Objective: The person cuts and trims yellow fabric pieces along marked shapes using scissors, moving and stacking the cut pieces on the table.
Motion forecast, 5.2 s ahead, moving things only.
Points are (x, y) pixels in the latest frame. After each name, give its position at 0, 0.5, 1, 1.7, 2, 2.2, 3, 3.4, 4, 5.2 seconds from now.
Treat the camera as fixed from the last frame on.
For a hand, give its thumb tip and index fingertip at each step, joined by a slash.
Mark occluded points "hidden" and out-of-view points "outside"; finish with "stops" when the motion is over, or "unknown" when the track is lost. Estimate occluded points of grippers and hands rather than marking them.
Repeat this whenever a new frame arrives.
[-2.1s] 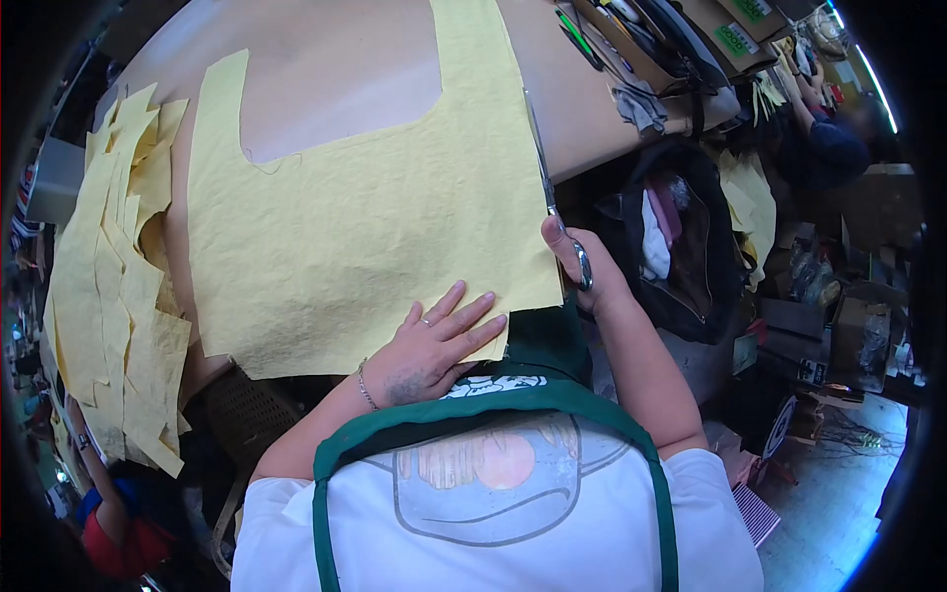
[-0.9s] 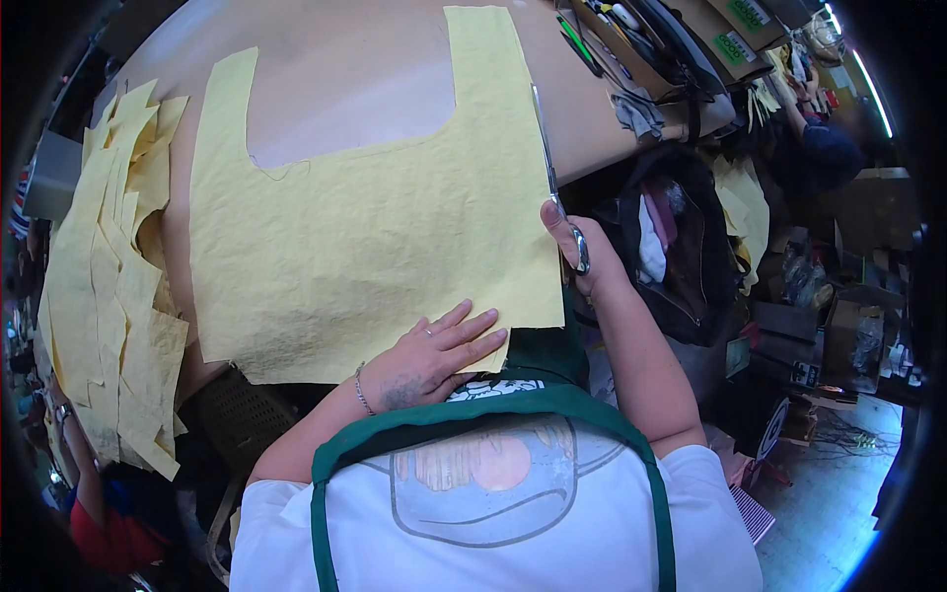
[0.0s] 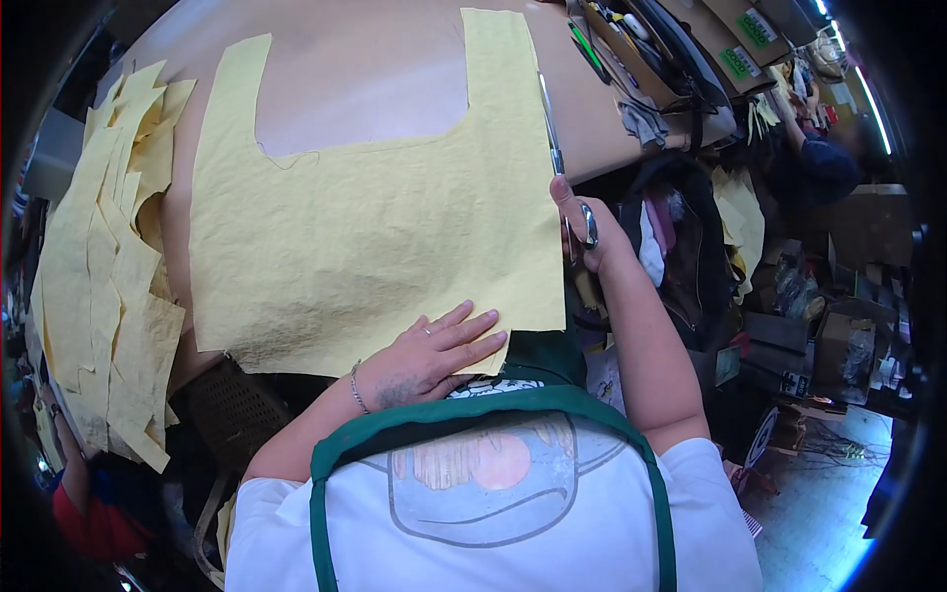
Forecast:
large metal scissors: (559, 169) (560, 171) (555, 147) (553, 143) (551, 131) (553, 135) (544, 118) (551, 124) (548, 109) (582, 77)
U-shaped yellow fabric piece: (376, 246) (374, 247) (364, 249) (357, 251) (351, 258) (350, 260) (346, 266) (343, 268) hidden (343, 264)
left hand: (472, 380)/(503, 338) (468, 381)/(499, 338) (460, 388)/(492, 347) (451, 396)/(485, 354) (442, 406)/(477, 367) unknown
right hand: (558, 178)/(562, 227) (553, 183)/(564, 230) (549, 155)/(552, 208) (544, 151)/(543, 191) (540, 132)/(534, 168) (538, 141)/(542, 171) (532, 118)/(521, 160) (536, 130)/(535, 162) (535, 108)/(541, 149) (578, 76)/(567, 119)

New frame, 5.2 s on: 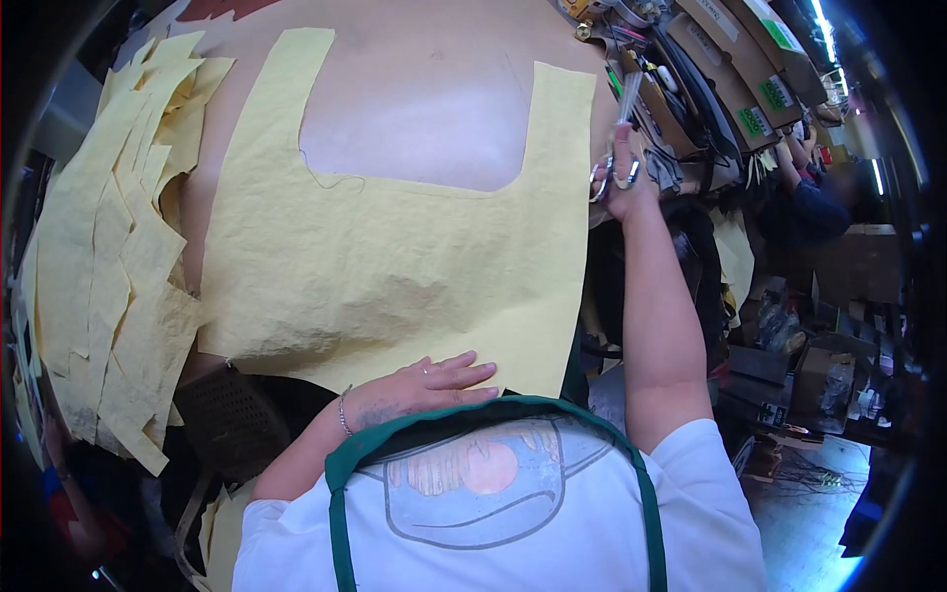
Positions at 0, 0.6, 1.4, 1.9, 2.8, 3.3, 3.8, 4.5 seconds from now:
large metal scissors: (623, 126) (691, 128) (656, 234) (613, 278) (642, 297) (601, 312) (599, 292) (595, 295)
U-shaped yellow fabric piece: (397, 278) (374, 251) (361, 247) (350, 182) (402, 115) (379, 126) (383, 133) hidden
left hand: (460, 415)/(489, 390) (255, 289)/(229, 266) (245, 264)/(230, 240) (402, 56)/(407, 26) (553, 247)/(556, 188) (510, 257)/(515, 200) (530, 248)/(554, 216) unknown
right hand: (621, 126)/(602, 162) (679, 126)/(663, 157) (644, 273)/(665, 285) (631, 318)/(616, 336) (637, 345)/(635, 345) (604, 362)/(599, 365) (601, 339)/(599, 348) (596, 337)/(601, 353)

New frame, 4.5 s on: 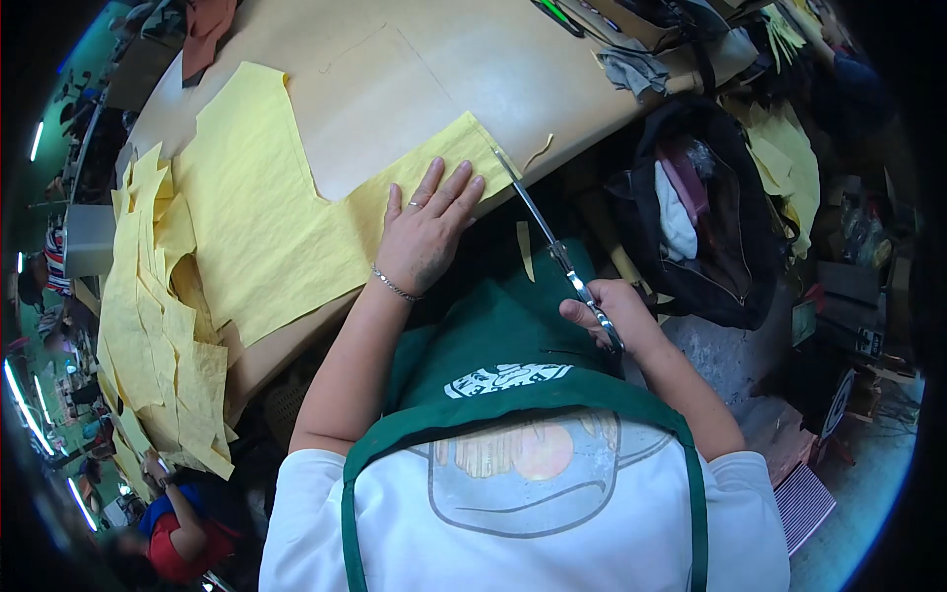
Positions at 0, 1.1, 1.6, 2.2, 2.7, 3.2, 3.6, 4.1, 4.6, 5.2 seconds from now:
large metal scissors: (561, 256) (529, 203) (557, 226) (586, 280) (550, 286) (485, 314) (475, 277) (477, 284) (479, 309) (449, 296)
U-shaped yellow fabric piece: hidden (248, 202) (232, 200) (296, 102) (279, 94) (255, 84) (203, 152) (216, 181) stops
right hand: (557, 312)/(592, 323) (524, 246)/(556, 272) (545, 271)/(565, 289) (564, 349)/(599, 333) (532, 357)/(568, 338) (484, 389)/(526, 359) (480, 349)/(517, 330) (484, 353)/(516, 334) (497, 364)/(531, 358) (456, 352)/(502, 347)

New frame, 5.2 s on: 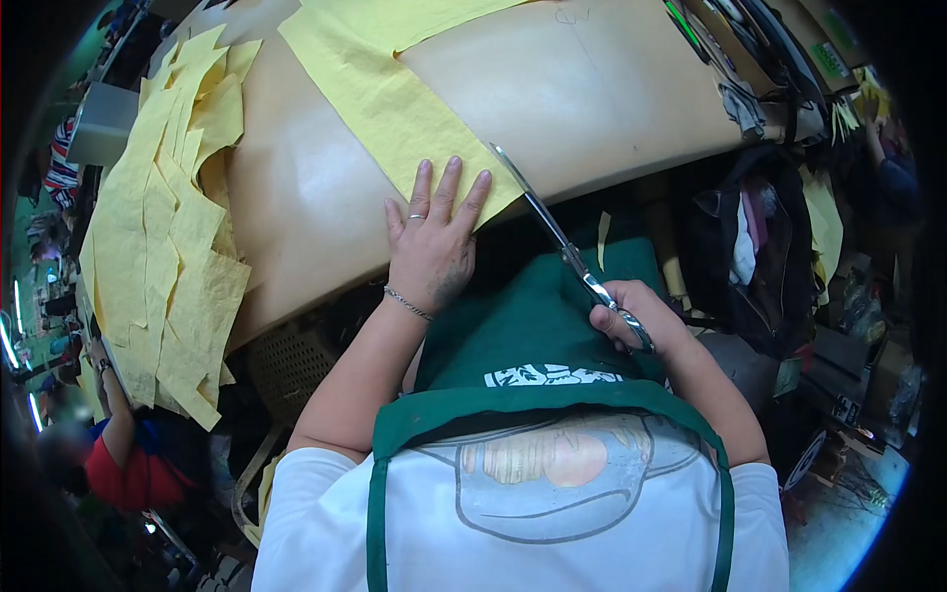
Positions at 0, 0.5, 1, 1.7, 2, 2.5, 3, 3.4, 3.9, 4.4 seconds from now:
large metal scissors: (574, 259) (580, 264) (652, 256) (561, 241) (561, 240) (609, 304) (527, 169) (524, 166) (549, 173) (567, 181)
U-shaped yellow fabric piece: (377, 27) (379, 33) (405, 34) (414, 52) (415, 57) (421, 56) (442, 57) (446, 60) (469, 63) (501, 67)
right hand: (586, 318)/(607, 325) (582, 323)/(609, 329) (649, 323)/(661, 318) (570, 287)/(590, 308) (555, 287)/(583, 307) (560, 289)/(574, 303) (571, 262)/(570, 286) (571, 263)/(567, 284) (580, 276)/(583, 292) (594, 301)/(603, 306)

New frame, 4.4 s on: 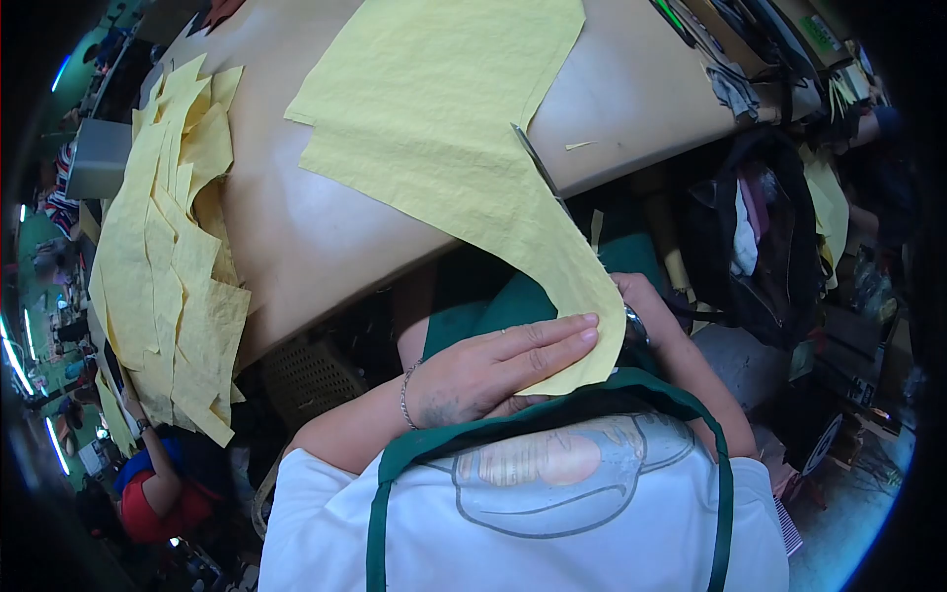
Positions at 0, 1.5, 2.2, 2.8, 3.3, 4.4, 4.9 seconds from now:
large metal scissors: (550, 185) (540, 270) (517, 248) (548, 253) (579, 252) (594, 246) (589, 229)
U-shaped yellow fabric piece: (436, 95) (318, 159) (321, 158) (344, 152) (382, 140) (418, 146) (427, 153)
left hand: (552, 402)/(594, 337) (433, 235)/(417, 223) (448, 229)/(446, 220) (465, 215)/(463, 212) (506, 193)/(508, 189) (544, 233)/(549, 220) (556, 255)/(555, 246)
right hand: (583, 308)/(597, 310) (553, 326)/(590, 328) (545, 298)/(571, 301) (561, 315)/(598, 316) (578, 317)/(612, 324) (598, 310)/(618, 315) (601, 291)/(609, 302)

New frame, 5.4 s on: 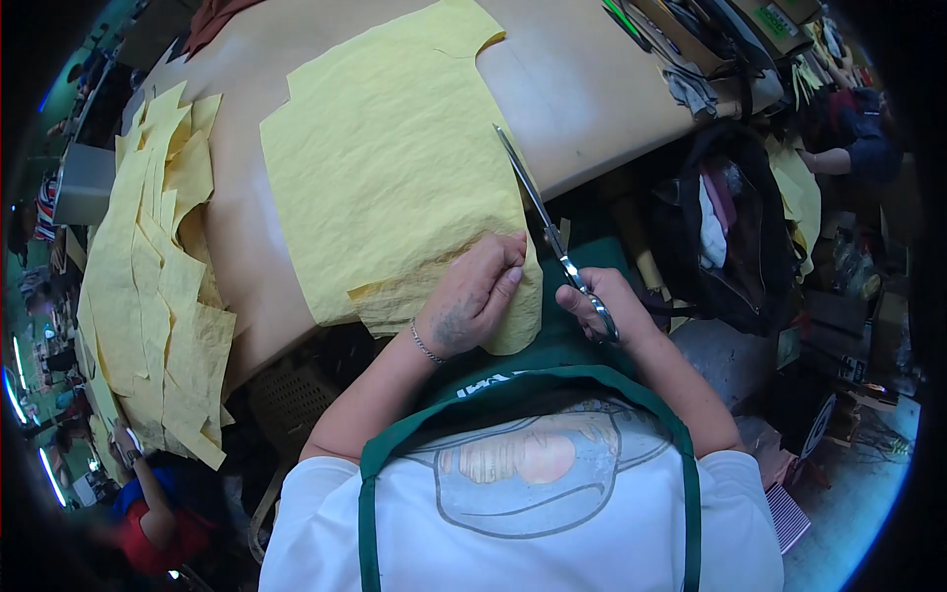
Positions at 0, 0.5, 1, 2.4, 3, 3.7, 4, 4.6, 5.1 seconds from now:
large metal scissors: (555, 240) (545, 212) (551, 221) (551, 205) (497, 230) (497, 231) (499, 231) (490, 230) (498, 244)
U-shaped yellow fabric piece: (395, 178) (401, 181) (401, 180) (418, 182) (336, 230) (383, 229) (375, 219) (331, 192) (331, 200)
left hand: (519, 275)/(517, 266) (527, 302)/(528, 294) (525, 305)/(527, 296) (405, 172)/(402, 135) (297, 271)/(277, 258) (391, 56)/(359, 68) (392, 51)/(397, 46) (410, 298)/(400, 223) (406, 282)/(415, 233)
right hand: (553, 295)/(580, 311) (548, 262)/(559, 279) (544, 269)/(568, 292) (540, 247)/(568, 270) (523, 283)/(559, 273) (521, 289)/(554, 274) (521, 287)/(554, 275) (507, 274)/(553, 292) (533, 259)/(559, 286)

